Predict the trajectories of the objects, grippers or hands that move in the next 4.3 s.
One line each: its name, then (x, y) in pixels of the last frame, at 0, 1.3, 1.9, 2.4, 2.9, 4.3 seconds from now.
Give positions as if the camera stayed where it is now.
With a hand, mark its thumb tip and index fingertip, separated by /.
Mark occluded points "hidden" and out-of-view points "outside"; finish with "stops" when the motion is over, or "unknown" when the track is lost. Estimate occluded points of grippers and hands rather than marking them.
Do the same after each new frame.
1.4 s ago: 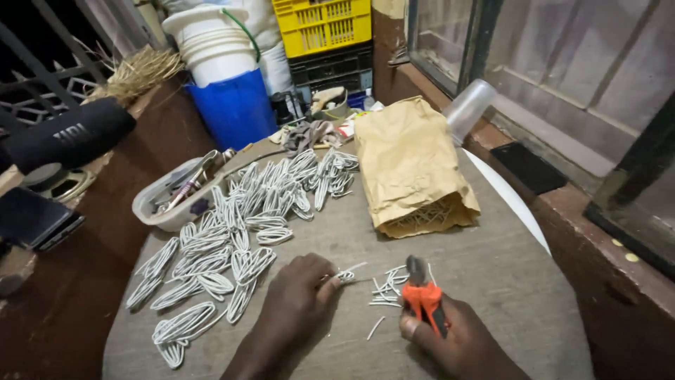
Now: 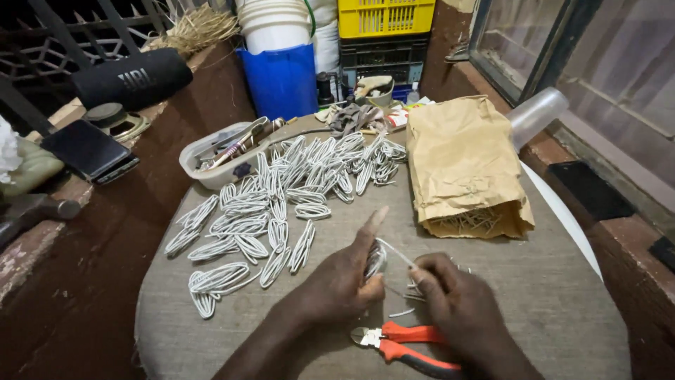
coil of white wire: (376, 259) (351, 235) (352, 240) (359, 280) (374, 266) (394, 291)
left hand: (384, 282)/(386, 209) (381, 243)/(381, 237) (369, 254)/(367, 207) (365, 258)/(378, 274) (359, 266)/(371, 283) (381, 302)/(366, 323)
right hand: (416, 276)/(414, 279) (384, 295)/(374, 294) (420, 273)/(410, 273) (449, 248)/(441, 288) (442, 273)/(461, 311) (431, 263)/(473, 282)

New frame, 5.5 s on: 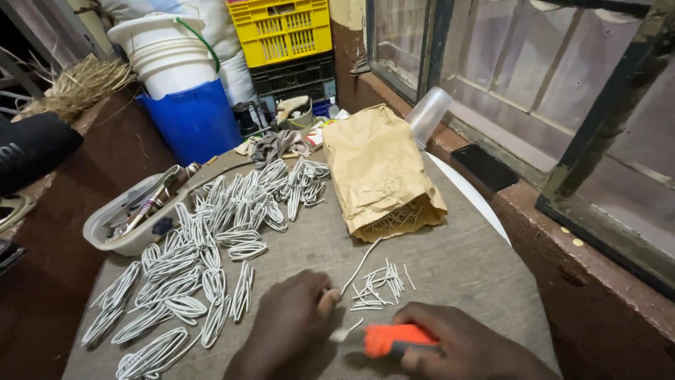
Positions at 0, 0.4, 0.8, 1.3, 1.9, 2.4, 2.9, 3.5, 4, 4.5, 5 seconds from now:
orange-handled cutting pliers: (384, 340) (443, 261) (437, 268) (399, 281) (374, 284) (371, 288) (382, 284) (390, 284) (374, 298) (367, 299) (358, 286)
coil of white wire: (351, 279) (258, 349) (352, 273) (241, 338) (211, 328) (217, 331) (228, 314) (208, 308) (209, 309) (214, 309) (225, 310)
left hand: (334, 295)/(330, 303) (352, 281)/(348, 286) (354, 282)/(353, 278) (342, 267)/(340, 269) (345, 268)/(334, 271) (349, 267)/(342, 267) (344, 273)/(341, 268) (332, 275)/(325, 278) (325, 265)/(321, 269) (327, 264)/(317, 277) (337, 270)/(335, 266)
right hand: (398, 353)/(391, 339) (434, 294)/(428, 297) (428, 314)/(433, 300) (418, 334)/(398, 317) (393, 325)/(372, 311) (378, 323)/(386, 271) (372, 309)/(366, 291) (376, 298)/(377, 304) (370, 328)/(359, 317) (376, 347)/(348, 320) (352, 316)/(344, 275)

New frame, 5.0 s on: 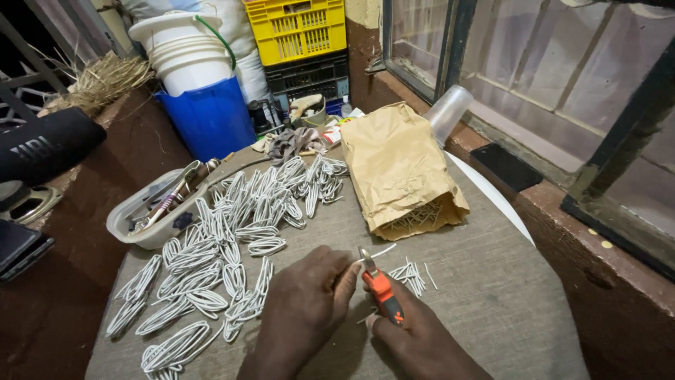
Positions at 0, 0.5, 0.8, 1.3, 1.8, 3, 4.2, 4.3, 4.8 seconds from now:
orange-handled cutting pliers: (379, 286) (388, 288) (395, 286) (387, 309) (387, 295) (402, 280) (380, 305) stops
coil of white wire: (244, 307) (263, 305) (359, 266) (344, 258) (356, 251) (370, 269) (352, 276) (349, 279) (357, 280)
left hand: (357, 269)/(354, 265) (367, 270)/(365, 275) (358, 277)/(341, 295) (338, 268)/(345, 283) (352, 272)/(348, 276) (362, 288)/(355, 282) (353, 282)/(335, 294) (354, 284)/(338, 294) (358, 286)/(343, 296)
right hand: (371, 317)/(362, 275) (374, 305)/(377, 307) (376, 302)/(387, 315) (378, 335)/(368, 325) (390, 329)/(370, 296) (388, 296)/(385, 289) (386, 344)/(363, 314) (380, 339)/(371, 328) (377, 336)/(363, 311)

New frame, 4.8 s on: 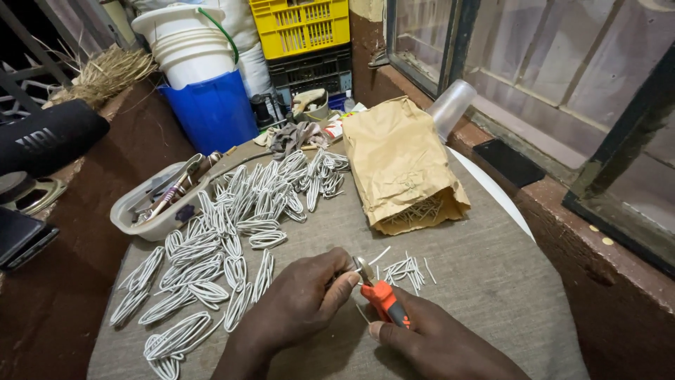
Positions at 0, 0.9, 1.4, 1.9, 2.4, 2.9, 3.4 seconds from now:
orange-handled cutting pliers: (380, 297) (384, 288) (385, 263) (391, 263) (393, 260) (392, 260) (423, 248)
coil of white wire: (354, 271) (348, 282) (341, 297) (340, 303) (340, 316) (359, 328) (358, 301)
left hand: (356, 277)/(341, 288) (332, 247)/(349, 262) (357, 281)/(368, 273) (339, 262)/(345, 244) (328, 294)/(341, 286) (372, 348)/(355, 327) (355, 285)/(363, 290)
right hand: (373, 326)/(360, 302) (372, 322)/(368, 311) (360, 278)/(366, 290) (367, 286)/(371, 274) (369, 285)/(367, 273) (376, 281)/(371, 270) (395, 269)/(398, 256)

